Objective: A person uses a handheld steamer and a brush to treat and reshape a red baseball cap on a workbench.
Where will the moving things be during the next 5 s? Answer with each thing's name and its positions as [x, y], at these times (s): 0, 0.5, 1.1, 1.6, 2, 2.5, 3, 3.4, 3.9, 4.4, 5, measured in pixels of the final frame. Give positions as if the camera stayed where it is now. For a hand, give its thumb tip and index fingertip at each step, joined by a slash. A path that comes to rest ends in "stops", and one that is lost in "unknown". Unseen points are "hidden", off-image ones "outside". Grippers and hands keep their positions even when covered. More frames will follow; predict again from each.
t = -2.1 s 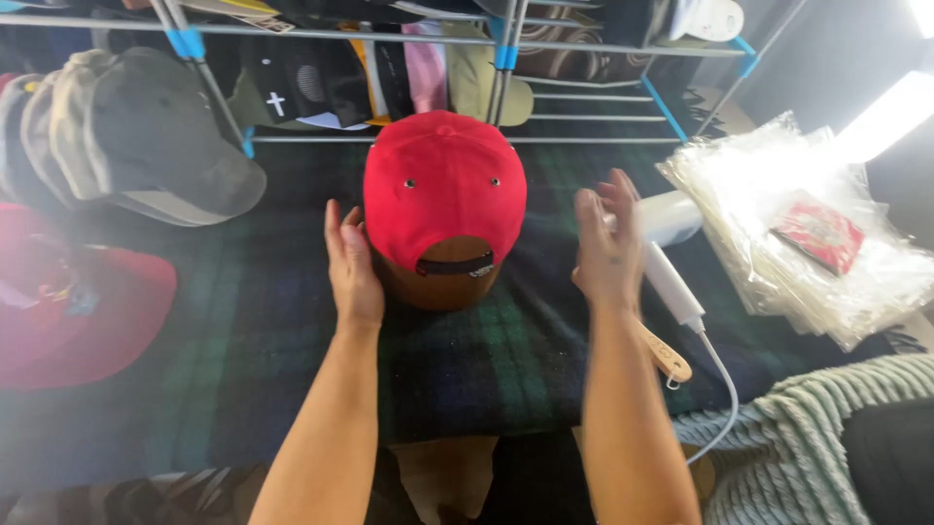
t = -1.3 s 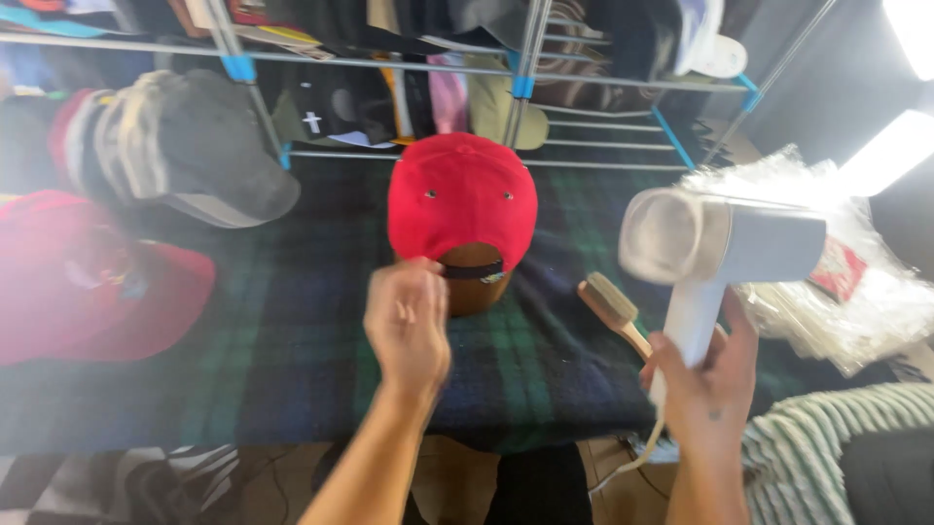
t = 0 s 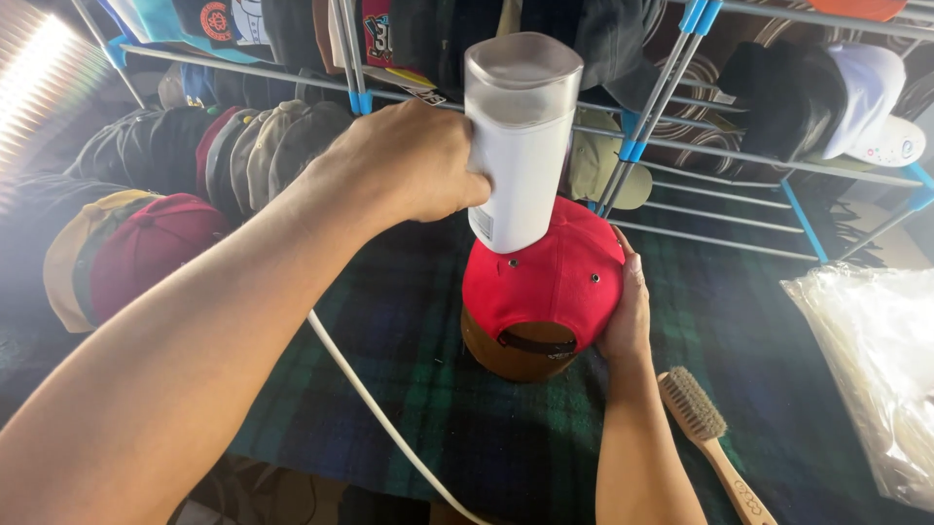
white handheld steamer: [517, 149] [473, 152] [392, 240] [393, 285] [379, 299] [539, 174] [566, 217] [438, 269] [407, 339] [397, 256] [389, 193]
left hand: [481, 182]/[451, 167] [444, 187]/[421, 206] [403, 282]/[394, 301] [405, 326]/[395, 341] [397, 342]/[377, 356] [492, 216]/[467, 198] [522, 276]/[479, 257] [453, 322]/[409, 337] [432, 376]/[429, 374] [410, 292]/[400, 307] [398, 241]/[377, 235]
right hand: [632, 251]/[606, 219] [637, 255]/[603, 228] [637, 248]/[608, 221] [629, 245]/[594, 217] [640, 254]/[610, 223] [637, 260]/[609, 227] [634, 261]/[606, 226] [640, 254]/[608, 225] [638, 256]/[597, 248] [640, 254]/[610, 235] [640, 249]/[608, 227]

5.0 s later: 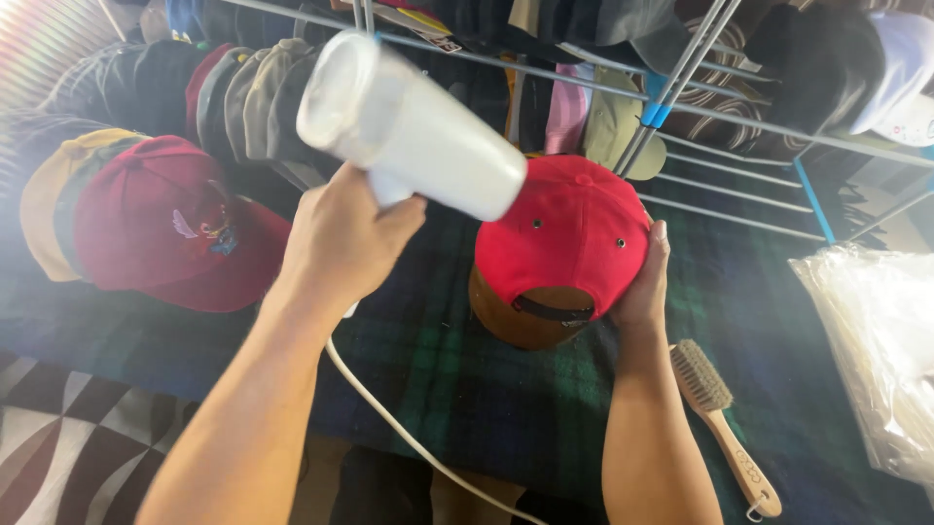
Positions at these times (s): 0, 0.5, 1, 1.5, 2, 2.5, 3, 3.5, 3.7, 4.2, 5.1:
white handheld steamer: [409, 134] [605, 121] [574, 195] [439, 222] [415, 273] [413, 189] [555, 98] [437, 144] [419, 182] [410, 202] [764, 317]
left hand: [414, 192]/[389, 186] [536, 158]/[524, 140] [512, 275]/[468, 236] [447, 280]/[405, 311] [433, 312]/[418, 337] [415, 228]/[400, 239] [498, 143]/[484, 132] [427, 184]/[412, 196] [415, 222]/[405, 233] [419, 258]/[405, 279] [658, 450]/[674, 376]
right hand: [663, 214]/[628, 191] [665, 220]/[620, 194] [662, 224]/[618, 198] [663, 218]/[623, 193] [658, 223]/[622, 206] [661, 225]/[625, 205] [658, 224]/[610, 226] [659, 224]/[622, 204] [658, 234]/[626, 216] [665, 224]/[629, 199] [670, 367]/[672, 348]

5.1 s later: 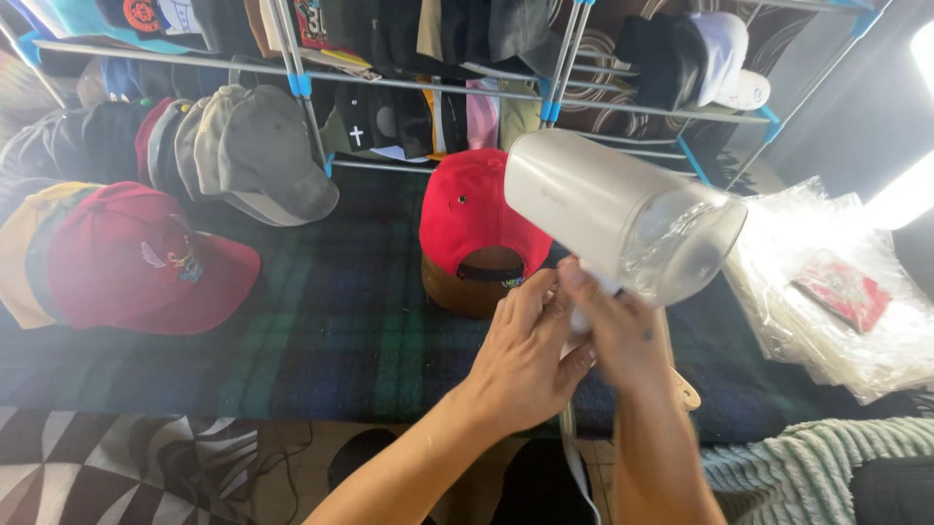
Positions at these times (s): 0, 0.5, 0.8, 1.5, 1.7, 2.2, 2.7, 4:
white handheld steamer: [616, 219] [543, 115] [536, 115] [566, 234] [600, 281] [580, 143] [587, 108] [602, 129]
left hand: [572, 338]/[570, 276] [458, 225]/[426, 181] [457, 240]/[425, 196] [453, 245]/[422, 205] [452, 245]/[421, 207] stops
right hand: [562, 266]/[567, 260] [537, 166]/[565, 151] [535, 146]/[570, 150] [561, 284]/[591, 263] [580, 318]/[598, 288] [577, 191]/[589, 163] [596, 127]/[609, 143] [608, 165]/[623, 184]

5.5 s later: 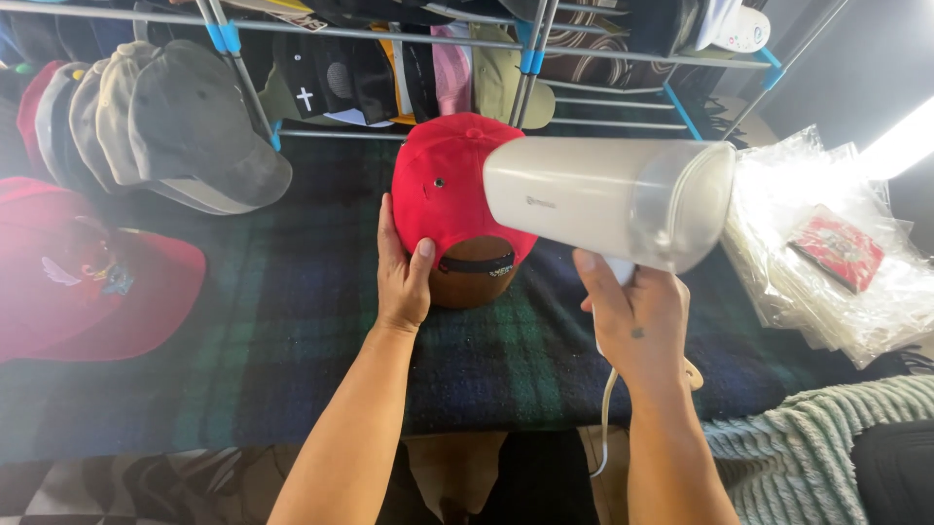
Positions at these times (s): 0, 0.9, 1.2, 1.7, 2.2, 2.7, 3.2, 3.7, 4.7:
white handheld steamer: [607, 201] [602, 286] [597, 283] [635, 232] [597, 287] [639, 226] [564, 87] [594, 170] [604, 265]
right hand: [585, 251]/[589, 288] [579, 318]/[589, 302] [583, 307]/[570, 309] [627, 255]/[612, 280] [583, 309]/[568, 320] [628, 246]/[619, 268] [572, 136]/[594, 112] [582, 238]/[604, 218] [605, 284]/[579, 309]

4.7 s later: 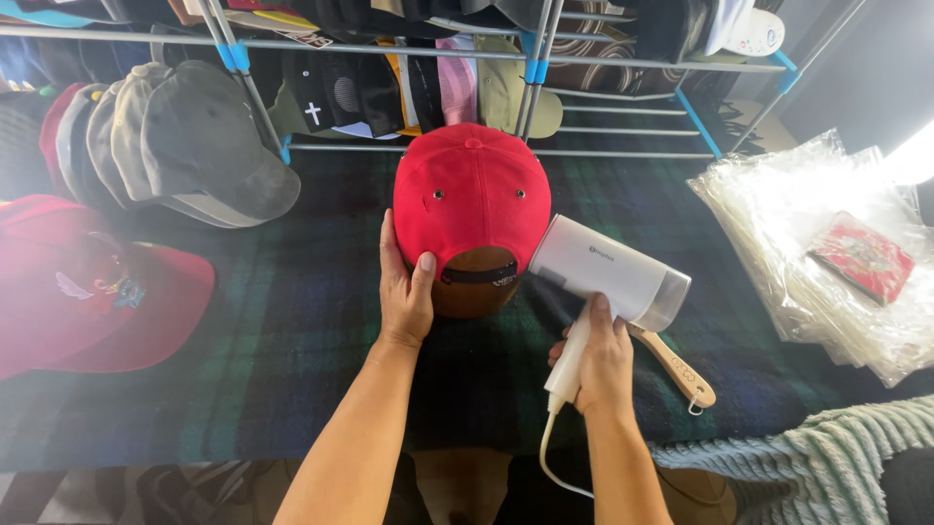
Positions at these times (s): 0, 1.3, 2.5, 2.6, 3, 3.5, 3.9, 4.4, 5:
white handheld steamer: [607, 274] [571, 75] [629, 260] [650, 230] [630, 212] [638, 251] [537, 96] [602, 239] [599, 283]
right hand: [608, 294]/[583, 320] [591, 80]/[595, 117] [636, 282]/[625, 305] [648, 260]/[637, 287] [626, 242]/[615, 266] [628, 294]/[629, 295] [546, 143]/[568, 133] [571, 292]/[598, 287] [598, 306]/[579, 330]

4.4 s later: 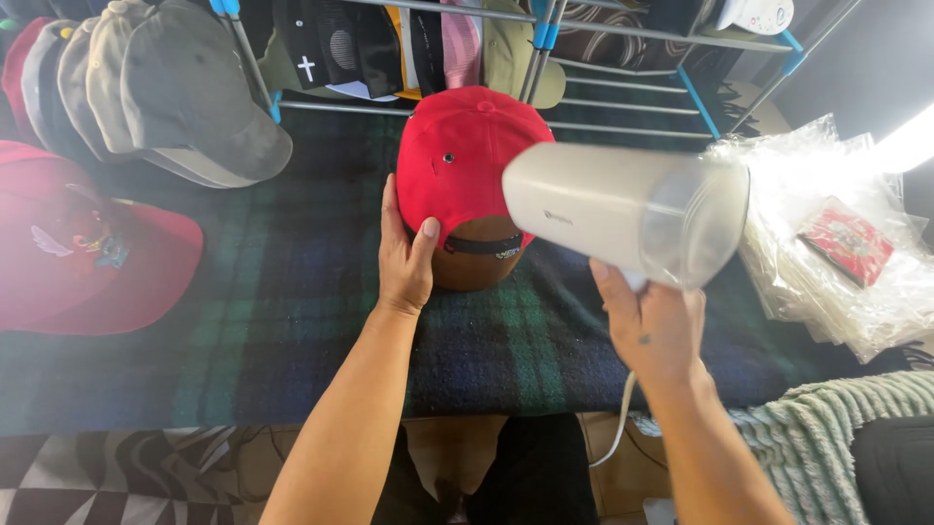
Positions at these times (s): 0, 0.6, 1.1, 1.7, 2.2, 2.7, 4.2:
white handheld steamer: [625, 209] [612, 255] [652, 124] [613, 154] [628, 60] [622, 61] [571, 126]
right hand: [591, 261]/[615, 258] [611, 277]/[588, 302] [636, 169]/[643, 188] [623, 161]/[606, 198] [646, 104]/[657, 126] [640, 93]/[659, 120] [567, 199]/[591, 157]

